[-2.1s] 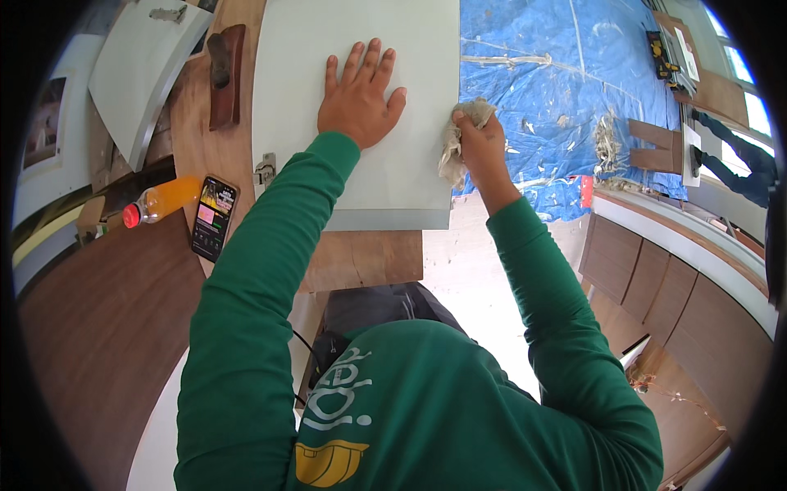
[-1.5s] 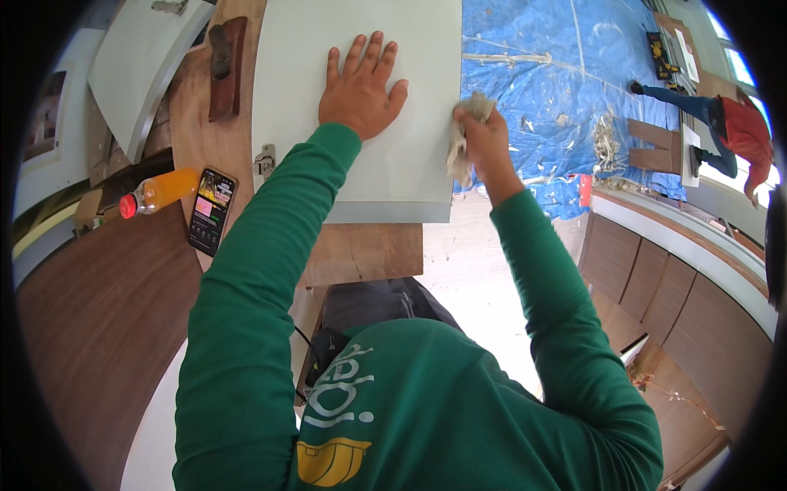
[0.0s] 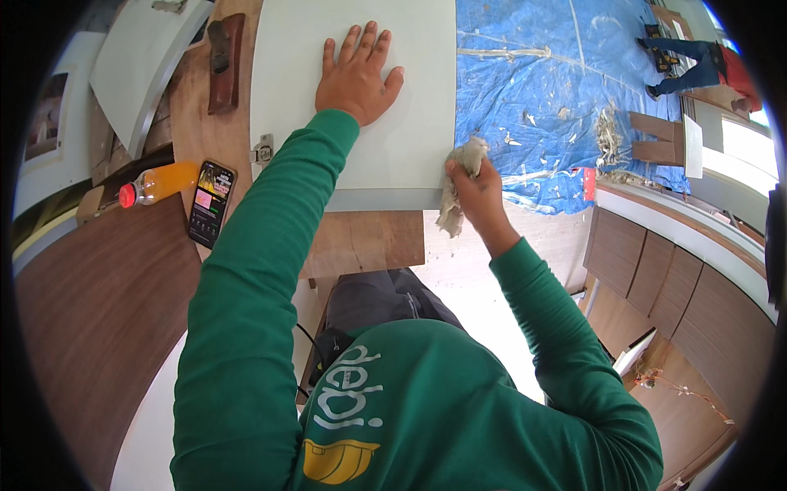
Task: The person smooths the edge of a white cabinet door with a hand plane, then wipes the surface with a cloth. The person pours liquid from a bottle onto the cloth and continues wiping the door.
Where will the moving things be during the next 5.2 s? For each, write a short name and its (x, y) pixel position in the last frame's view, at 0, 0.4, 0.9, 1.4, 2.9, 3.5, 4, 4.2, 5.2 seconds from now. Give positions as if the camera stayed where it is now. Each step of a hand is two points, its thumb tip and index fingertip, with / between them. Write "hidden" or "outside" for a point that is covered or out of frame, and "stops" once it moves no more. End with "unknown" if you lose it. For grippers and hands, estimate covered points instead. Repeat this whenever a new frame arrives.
beige cloth rag: (459, 180) (456, 110) (463, 105) (461, 105) (455, 195) (456, 187) (459, 174) (460, 150) (455, 111)
right hand: (450, 162)/(452, 156) (452, 86)/(453, 84) (457, 87)/(458, 87) (459, 78)/(457, 77) (451, 175)/(451, 167) (448, 172)/(452, 162) (447, 172)/(458, 152) (452, 137)/(464, 114) (450, 91)/(457, 86)

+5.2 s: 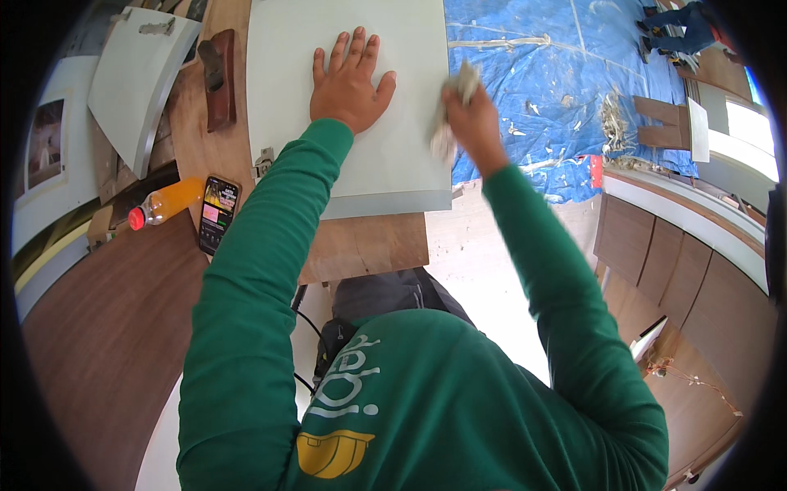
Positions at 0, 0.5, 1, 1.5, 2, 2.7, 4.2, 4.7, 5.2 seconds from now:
beige cloth rag: (453, 110) (457, 109) (453, 86) (462, 215) (457, 171) (456, 129) (451, 74) outside outside
right hand: (445, 92)/(453, 86) (451, 87)/(456, 86) (447, 59)/(452, 58) (467, 197)/(467, 184) (450, 162)/(458, 139) (450, 112)/(460, 94) (446, 49)/(448, 46) outside outside

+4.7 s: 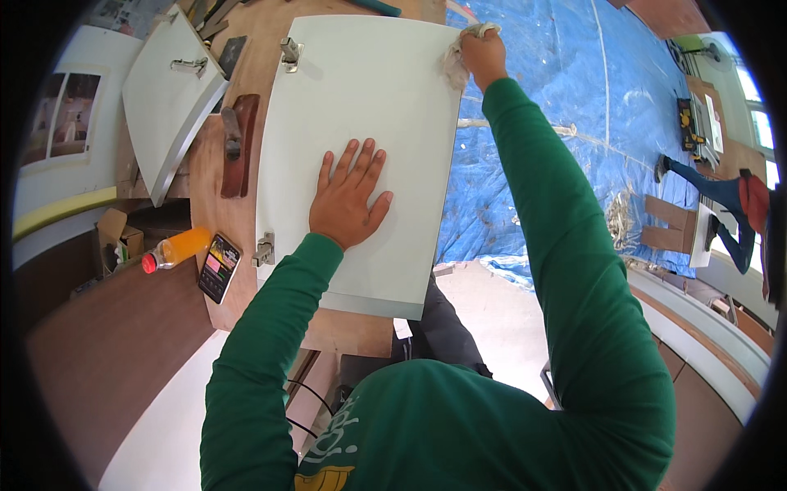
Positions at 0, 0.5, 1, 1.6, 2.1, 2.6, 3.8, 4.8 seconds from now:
beige cloth rag: (460, 56) (459, 55) (465, 61) (460, 95) (457, 89) (455, 160) (465, 86) (444, 121)
right hand: (465, 33)/(467, 35) (464, 33)/(465, 33) (468, 43)/(468, 40) (462, 69)/(463, 69) (458, 63)/(463, 65) (451, 135)/(455, 133) (457, 66)/(465, 65) (447, 90)/(455, 96)

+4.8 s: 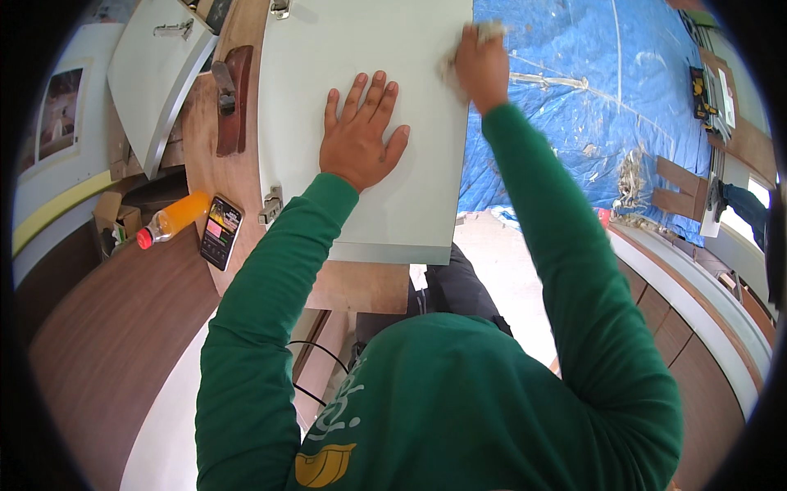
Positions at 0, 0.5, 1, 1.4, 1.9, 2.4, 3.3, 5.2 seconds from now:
beige cloth rag: (462, 61) (484, 125) (476, 78) (472, 261) (504, 206) (482, 202) (354, 81) (562, 318)
left hand: (399, 128)/(392, 85) (403, 128)/(395, 85) (400, 127)/(391, 84) (403, 121)/(393, 78) (402, 269)/(394, 239) (389, 402)/(400, 374) (453, 278)/(462, 270) (584, 360)/(548, 339)
right hand: (466, 29)/(473, 37) (463, 113)/(462, 119) (461, 64)/(471, 62) (492, 231)/(474, 223) (556, 186)/(519, 177) (549, 154)/(491, 155) (344, 5)/(314, 59) (156, 244)/(151, 250)

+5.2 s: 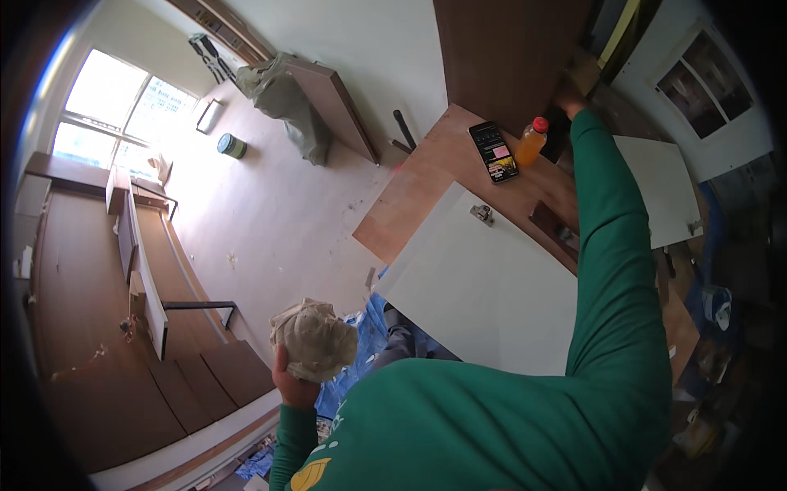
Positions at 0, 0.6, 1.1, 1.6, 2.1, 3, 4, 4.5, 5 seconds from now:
beige cloth rag: (314, 340) (329, 285) (279, 288) hidden hidden (255, 291) (258, 287) (261, 287) (287, 277)
clear plastic bottle with white cap: hidden (601, 158) (308, 288) (284, 289) (278, 296) (276, 294) (284, 296) (286, 290) (327, 293)
left hand: (278, 345)/(300, 323) (287, 288)/(312, 266) (254, 294)/(268, 269) unknown
right hand: (542, 78)/(541, 66) (614, 141)/(605, 104) (306, 320)/(310, 272) (287, 313)/(288, 277) (283, 318)/(282, 284) (276, 318)/(286, 282) (284, 318)/(293, 283) (282, 316)/(291, 274) (311, 318)/(332, 275)

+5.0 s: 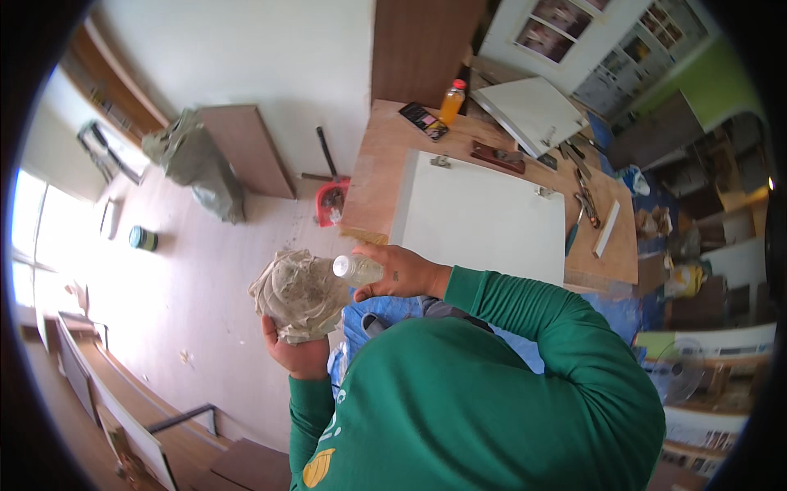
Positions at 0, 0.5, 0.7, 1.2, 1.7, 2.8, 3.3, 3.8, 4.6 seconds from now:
beige cloth rag: (299, 293) (312, 263) (311, 273) (330, 286) (346, 263) (275, 299) (241, 340) (352, 286) (557, 286)
clear plastic bottle with white cap: (360, 270) (484, 147) (491, 96) (440, 65) hidden hidden hidden hidden hidden
left hand: (265, 316)/(278, 284) (278, 280)/(289, 248) (280, 296)/(287, 263) (303, 310)/(303, 277) (314, 293)/(316, 255) (250, 324)/(260, 286) (220, 370)/(218, 336) (310, 284)/(336, 268) (458, 215)/(463, 206)
right hand: (358, 302)/(353, 255) (473, 151)/(475, 130) (484, 93)/(488, 83) (434, 66)/(439, 59) (439, 71)/(437, 68) (299, 266)/(292, 264) (312, 284)/(306, 280) (379, 281)/(362, 281) (539, 293)/(543, 294)

